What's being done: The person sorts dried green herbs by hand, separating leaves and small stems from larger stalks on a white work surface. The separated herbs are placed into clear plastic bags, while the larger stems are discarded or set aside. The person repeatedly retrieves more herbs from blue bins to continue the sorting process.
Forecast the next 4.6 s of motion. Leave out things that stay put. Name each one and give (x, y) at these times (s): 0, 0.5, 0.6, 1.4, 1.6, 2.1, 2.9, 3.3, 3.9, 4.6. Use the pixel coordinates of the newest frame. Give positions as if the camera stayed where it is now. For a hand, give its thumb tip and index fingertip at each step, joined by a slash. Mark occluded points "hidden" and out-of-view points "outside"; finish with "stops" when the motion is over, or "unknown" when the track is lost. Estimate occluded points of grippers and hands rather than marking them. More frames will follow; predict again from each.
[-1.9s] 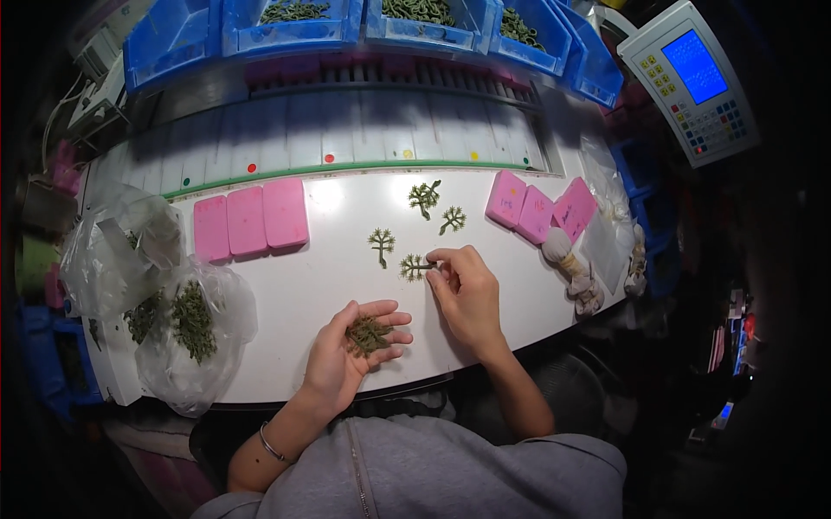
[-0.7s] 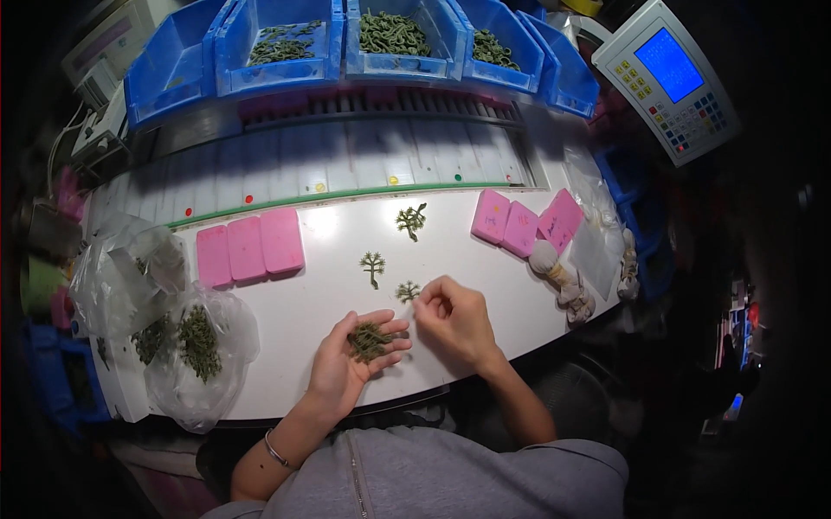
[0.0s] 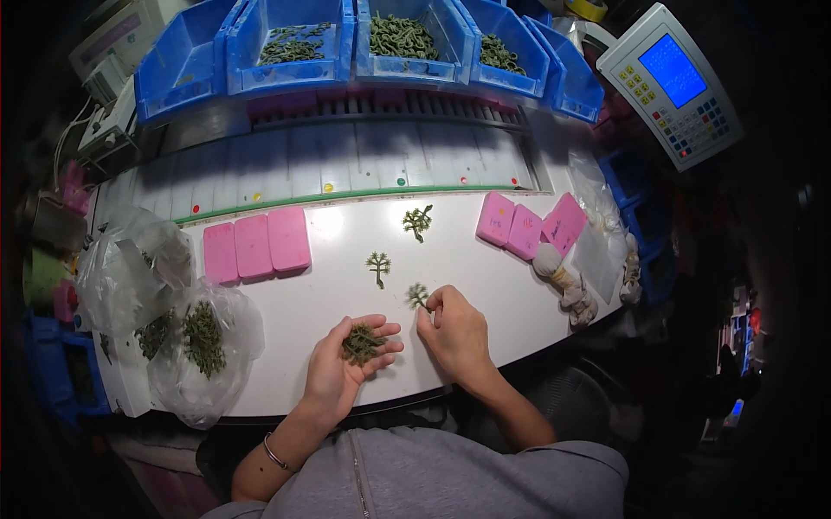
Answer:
handful of green sprigs: (361, 344) (363, 340) (366, 340) (361, 336) (356, 338) (362, 337) (364, 336) (360, 341) (342, 349) (336, 352)
green sprig: (417, 222) (417, 222) (420, 221) (409, 220) (414, 220) (417, 258) (382, 317) (378, 338) hidden hidden
left hand: (343, 318)/(380, 320) (347, 315)/(384, 318) (347, 312)/(384, 317) (341, 307)/(379, 309) (337, 310)/(373, 311) (344, 310)/(381, 312) (342, 310)/(379, 311) (338, 315)/(378, 315) (314, 322)/(358, 319) (308, 326)/(351, 323)
right hand: (424, 312)/(436, 306) (435, 245)/(428, 230) (441, 220)/(434, 206) (407, 239)/(420, 242) (412, 237)/(426, 237) (422, 276)/(433, 277) (392, 335)/(400, 325) (382, 352)/(390, 343) (402, 287)/(412, 279) (389, 279)/(398, 277)

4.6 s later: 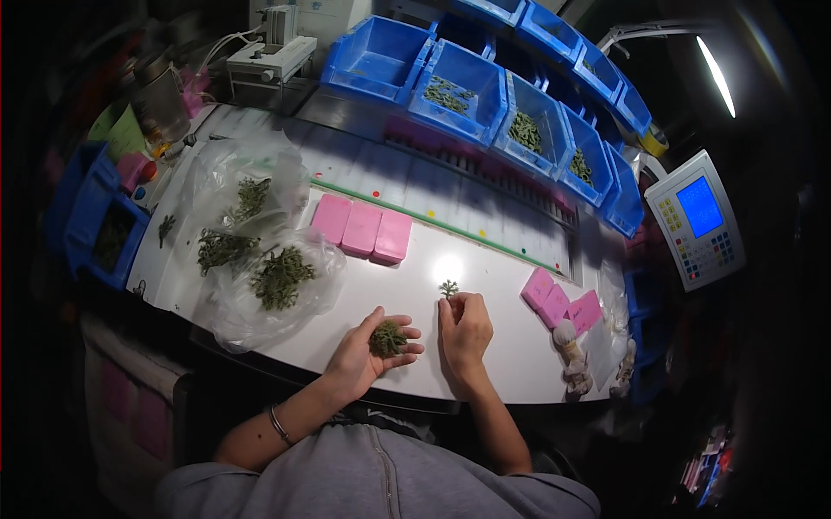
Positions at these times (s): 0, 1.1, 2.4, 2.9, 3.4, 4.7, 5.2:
handful of green sprigs: (387, 340) (311, 288) hidden hidden hidden hidden hidden
green sprig: (448, 289) (442, 302) (298, 287) hidden hidden hidden hidden
clear plastic bag of sprigs: (277, 285) (277, 285) (277, 285) (277, 285) (303, 287) (382, 317) (397, 296)
left hand: (375, 308)/(409, 322) (302, 270)/(320, 256) (243, 300)/(214, 256) (230, 307)/(217, 268) (217, 282)/(220, 256) (334, 340)/(356, 278) (362, 303)/(389, 276)
right hand: (446, 302)/(455, 304) (451, 315)/(457, 314) (334, 298)/(337, 287) (325, 254)/(333, 214) (429, 279)/(384, 261) (450, 327)/(437, 279) (432, 318)/(432, 284)

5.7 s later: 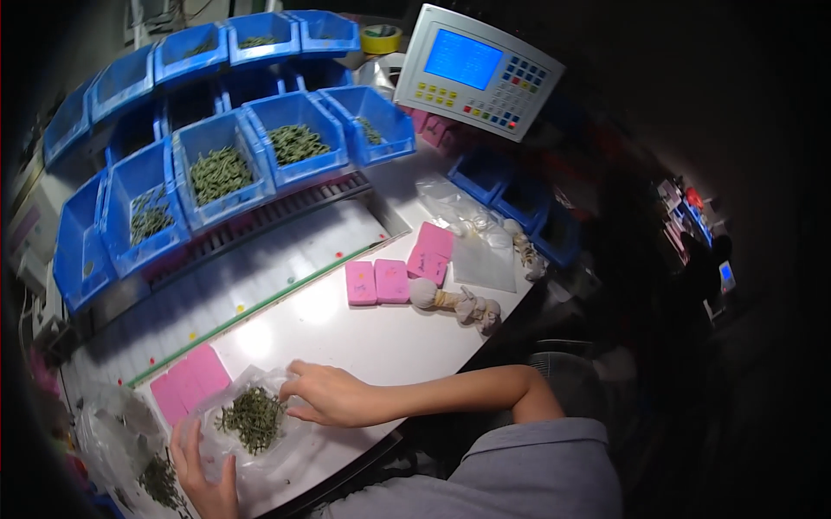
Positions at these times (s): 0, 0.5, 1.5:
clear plastic bag of sprigs: (252, 423) (267, 415) (266, 417)
left hand: (223, 461)/(203, 433) (229, 454)/(216, 425) (250, 453)/(227, 419)
right hand: (296, 414)/(290, 400) (295, 380)/(295, 378) (308, 375)/(275, 368)

